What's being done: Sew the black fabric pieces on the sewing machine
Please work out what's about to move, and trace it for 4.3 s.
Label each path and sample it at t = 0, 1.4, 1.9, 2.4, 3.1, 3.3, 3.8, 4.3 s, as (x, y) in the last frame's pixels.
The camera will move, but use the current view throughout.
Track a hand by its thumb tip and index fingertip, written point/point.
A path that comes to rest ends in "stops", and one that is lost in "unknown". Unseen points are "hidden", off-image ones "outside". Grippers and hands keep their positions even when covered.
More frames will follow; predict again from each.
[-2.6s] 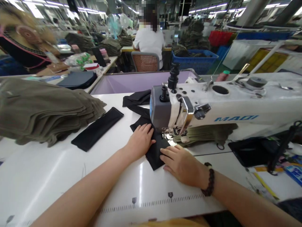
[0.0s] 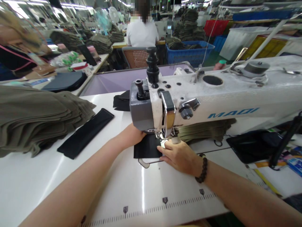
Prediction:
black fabric piece with stitching: (147, 137) (141, 132) (138, 125) (137, 125) (129, 157) (129, 156) (128, 148) (127, 137)
left hand: (147, 128)/(150, 127) (153, 152)/(157, 148) (153, 144)/(155, 142) (152, 142)/(152, 144) (158, 167)/(157, 162) (156, 166)/(158, 163) (153, 158)/(157, 153) (151, 146)/(155, 143)
right hand: (161, 158)/(158, 150) (160, 156)/(160, 152) (160, 149)/(158, 142) (160, 149)/(158, 142) (161, 164)/(164, 162) (162, 166)/(167, 165) (160, 158)/(162, 155) (160, 150)/(159, 142)

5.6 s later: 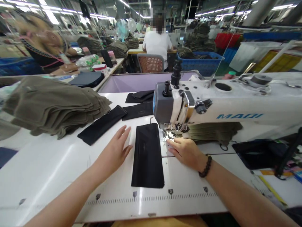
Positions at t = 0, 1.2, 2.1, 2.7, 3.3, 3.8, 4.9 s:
black fabric piece with stitching: (148, 154) (155, 132) (152, 128) (149, 120) (148, 119) (141, 146) (139, 134)
left hand: (133, 143)/(133, 128) (162, 143)/(160, 139) (163, 147)/(166, 144) (162, 140)/(161, 141) (161, 139)/(162, 137) (165, 160)/(166, 161) (160, 145)/(165, 144)
right hand: (169, 148)/(167, 144) (168, 149)/(166, 143) (169, 150)/(169, 149) (169, 145)/(167, 140) (169, 146)/(167, 141) (170, 159)/(173, 160) (170, 148)/(168, 144)

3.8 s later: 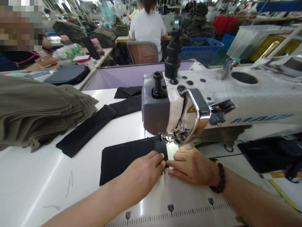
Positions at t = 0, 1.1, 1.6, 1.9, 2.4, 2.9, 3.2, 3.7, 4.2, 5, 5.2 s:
black fabric piece with stitching: (133, 156) (131, 139) (132, 133) (130, 133) (130, 115) stops
olive fabric piece: hidden hidden hidden hidden hidden hidden (214, 130) (211, 130) (215, 128) (140, 191) (140, 191)
plain black fabric piece: hidden hidden hidden hidden hidden hidden hidden hidden hidden (161, 222) (147, 213)
left hand: (163, 171)/(164, 171) (156, 151)/(162, 148) (156, 145)/(162, 142) (148, 145)/(152, 144) (146, 156)/(151, 150) (149, 201)/(162, 194) (149, 193)/(160, 187) (149, 192)/(161, 187) (149, 194)/(160, 191) (111, 226)/(125, 217) (107, 222)/(118, 213)
right hand: (168, 171)/(172, 169) (168, 154)/(166, 148) (168, 154)/(165, 147) (169, 153)/(164, 149) (185, 154)/(182, 154) (199, 134)/(197, 129) (195, 130)/(196, 133) (192, 126)/(191, 127) (233, 140)/(222, 138) outside (190, 226)/(180, 209)

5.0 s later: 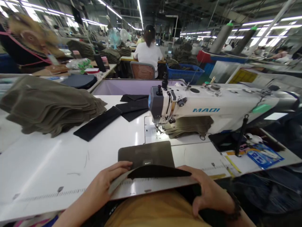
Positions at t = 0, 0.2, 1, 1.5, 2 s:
plain black fabric piece: (156, 172) (147, 167) (145, 160) stops
left hand: (123, 177)/(132, 175) (122, 172)/(127, 172) (122, 168)/(126, 157) stops
right hand: (190, 220)/(175, 174) (173, 169)/(168, 164) (168, 160)/(165, 156) (168, 158)/(165, 156) (167, 157)/(164, 153)

